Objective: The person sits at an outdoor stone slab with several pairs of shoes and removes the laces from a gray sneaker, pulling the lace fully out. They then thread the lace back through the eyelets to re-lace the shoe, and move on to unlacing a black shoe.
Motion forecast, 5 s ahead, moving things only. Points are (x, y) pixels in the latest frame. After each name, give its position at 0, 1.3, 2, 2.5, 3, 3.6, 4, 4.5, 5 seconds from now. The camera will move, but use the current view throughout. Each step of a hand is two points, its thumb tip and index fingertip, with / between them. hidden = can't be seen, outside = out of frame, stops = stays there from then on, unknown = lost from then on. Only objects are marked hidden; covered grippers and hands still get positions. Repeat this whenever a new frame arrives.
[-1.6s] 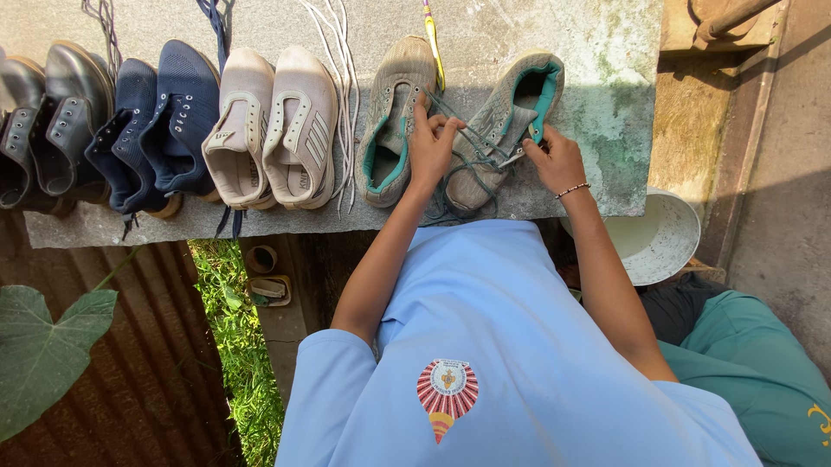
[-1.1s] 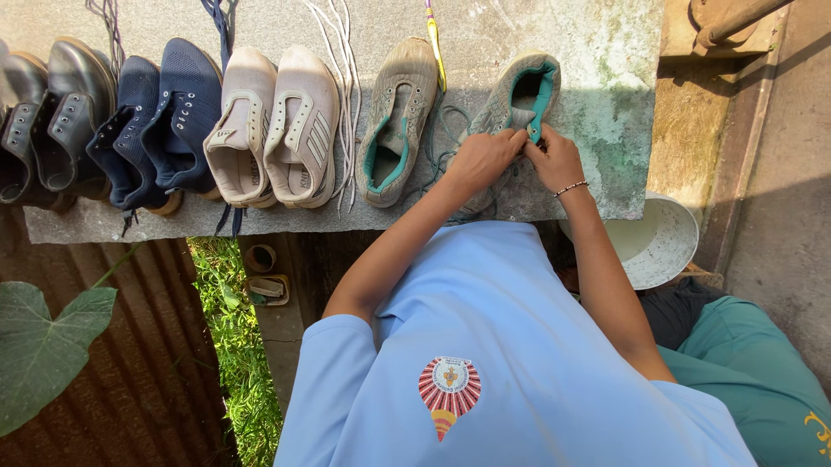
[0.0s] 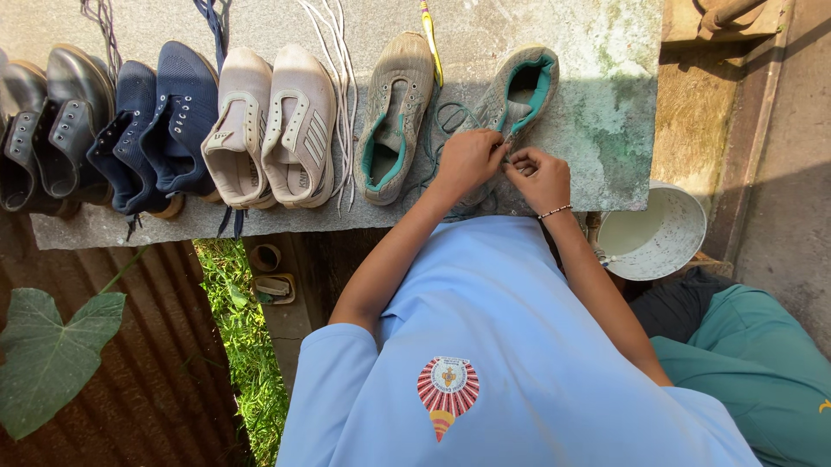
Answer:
dark teal shoelace: (452, 130) (452, 120) (453, 121) (452, 117) (448, 117) (452, 118) (457, 121) (479, 164) (492, 166)
left hand: (506, 146)/(499, 146) (471, 134)/(472, 136) (502, 137)/(497, 134) (503, 135)/(494, 149) (498, 134)/(489, 147) (480, 143)/(479, 136) (465, 129)/(460, 129) (469, 124)/(455, 111) (488, 190)/(464, 183)
right hand: (506, 165)/(512, 160) (512, 133)/(518, 144) (506, 151)/(516, 154) (499, 150)/(508, 156) (500, 146)/(493, 162) (498, 131)/(514, 146) (504, 135)/(514, 144) (517, 137)/(535, 132) (500, 183)/(510, 177)

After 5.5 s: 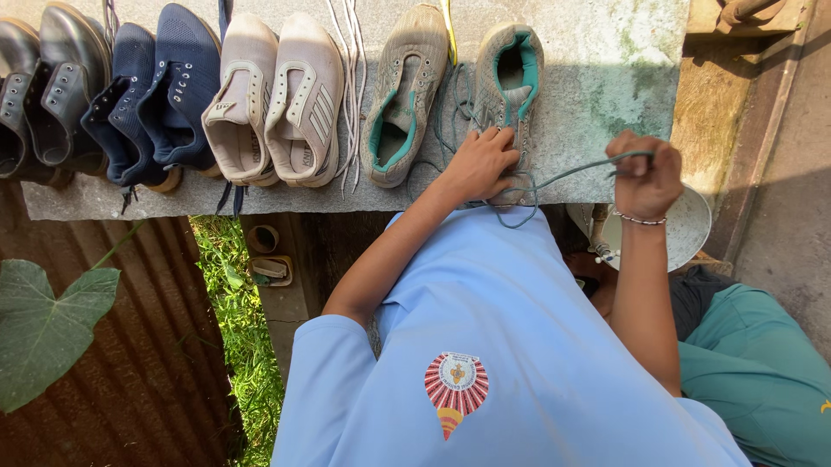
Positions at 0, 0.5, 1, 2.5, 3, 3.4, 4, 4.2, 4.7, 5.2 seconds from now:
dark teal shoelace: (545, 179) (535, 110) (495, 125) (522, 149) (647, 150) (624, 137) (590, 117) (590, 117) (568, 118) (582, 114)
left hand: (510, 183)/(508, 162) (494, 156)/(508, 147) (466, 132)/(447, 131) (492, 123)/(480, 117) (489, 123)/(482, 116) (492, 122)/(483, 116) (498, 128)/(482, 127) (495, 126)/(482, 124) (499, 122)/(484, 121) (508, 136)/(493, 138)
right hand: (673, 147)/(642, 178) (613, 106)/(616, 103) (510, 158)/(511, 154) (592, 144)/(580, 152) outside unknown

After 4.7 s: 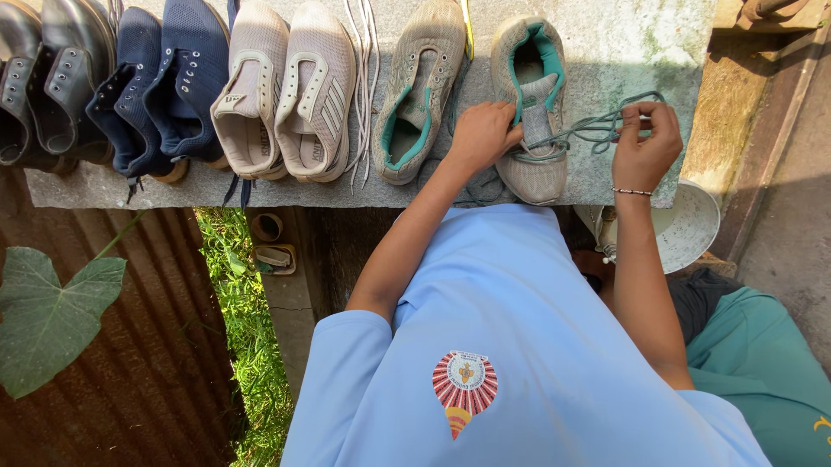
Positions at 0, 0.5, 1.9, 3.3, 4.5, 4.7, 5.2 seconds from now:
gray sneaker with teal lining: (530, 110) (536, 107) (539, 106) (543, 107) (553, 113) stops
dark teal shoelace: (597, 128) (611, 124) stops
left hand: (522, 126)/(507, 124) (529, 140)/(513, 141) (524, 147)/(509, 147) (526, 157)/(522, 153) (543, 133)/(525, 140) (532, 132)/(524, 131) (528, 125)/(526, 124)
right hand: (624, 102)/(627, 110) (538, 150)/(539, 148) (529, 144)/(527, 141) (539, 150)/(543, 145) (531, 152)/(538, 150) (538, 148)/(543, 154) (554, 132)/(554, 145)

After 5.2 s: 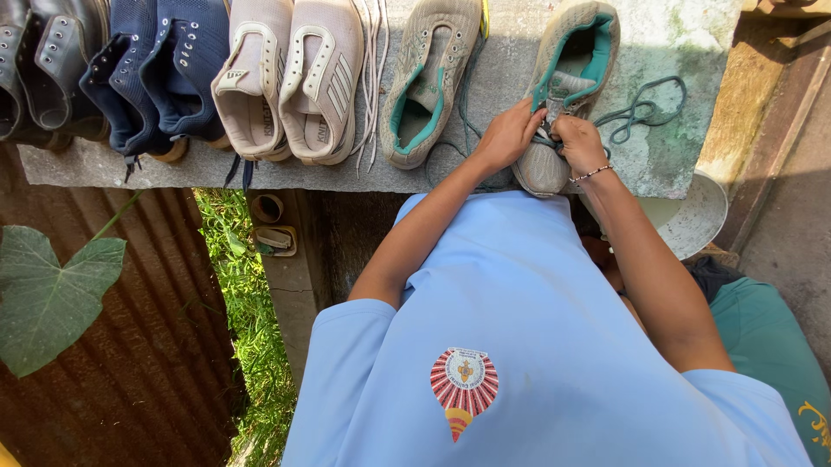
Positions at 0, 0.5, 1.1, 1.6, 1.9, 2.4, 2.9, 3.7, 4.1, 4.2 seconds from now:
gray sneaker with teal lining: (565, 96) (540, 93) (550, 95) (551, 82) (549, 84) (547, 89) (548, 89) (538, 93) (541, 86) (541, 84)
dark teal shoelace: (626, 114) (599, 112) (594, 110) (628, 103) (598, 72) (556, 61) (557, 51) (539, 61) stops
left hand: (539, 113)/(536, 112) (516, 112)/(513, 113) (534, 103)/(515, 112) (578, 157)/(561, 154) (565, 119)/(564, 115) (518, 87)/(526, 110) (511, 64)/(524, 86) (521, 134)/(508, 120) (526, 129)/(513, 127) (527, 129)/(513, 129)
right hand: (565, 121)/(564, 134) (619, 128)/(610, 140) (553, 150)/(573, 138) (668, 100)/(667, 100) (581, 117)/(611, 62) (535, 156)/(560, 138) (513, 156)/(540, 111) (524, 148)/(542, 130) (531, 143)/(537, 140) (528, 143)/(535, 139)

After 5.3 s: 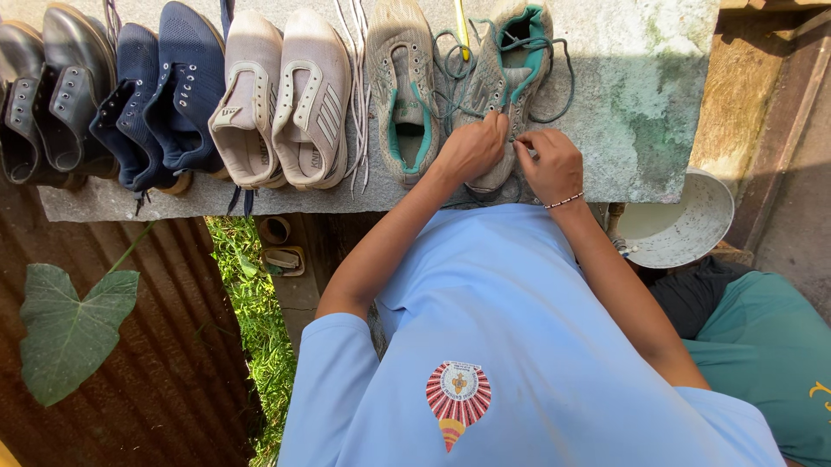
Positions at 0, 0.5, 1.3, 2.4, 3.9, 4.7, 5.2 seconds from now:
gray sneaker with teal lining: (503, 97) (509, 96) (512, 91) (517, 94) (501, 110) (540, 121) (551, 108)
dark teal shoelace: (513, 58) (514, 61) (517, 64) (492, 80) (555, 113) (614, 74) (614, 74)
left hand: (501, 134)/(493, 131) (508, 138)/(495, 135) (488, 148)/(503, 128) (503, 110)/(490, 139) (670, 201)/(684, 197) (578, 184)/(602, 179) (584, 198)/(567, 197)
right hand: (519, 143)/(523, 140) (516, 141)/(520, 142) (511, 116)/(527, 141) (534, 126)/(528, 143) (541, 83)/(540, 48) (662, 90)/(684, 64) (544, 126)/(559, 90)

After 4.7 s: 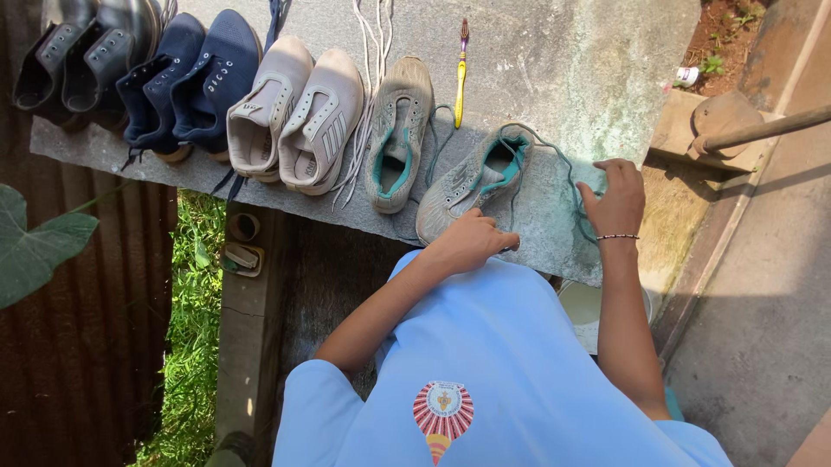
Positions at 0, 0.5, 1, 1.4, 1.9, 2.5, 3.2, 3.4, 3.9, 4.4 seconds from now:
gray sneaker with teal lining: (474, 185) (485, 178) (631, 84) (692, 42) (626, 43) outside (568, 14) outside (520, 2) (538, 38)
left hand: (494, 246)/(514, 246) (502, 260)/(490, 256) (549, 191)/(501, 142) (558, 163)/(558, 151) (528, 157)/(525, 158) (539, 91)/(538, 96) (548, 60)/(529, 21) (547, 46)/outside (506, 61)/(488, 19) (481, 103)/(494, 50)
right hand: (576, 188)/(595, 172) (481, 191)/(499, 166) (632, 86)/(596, 64) (669, 29)/(634, 6) (622, 42)/(601, 26) (626, 24)/(609, 9) (597, 35)/(579, 31) (574, 16)/(556, 25) (568, 33)/(558, 31) (572, 103)/(556, 102)

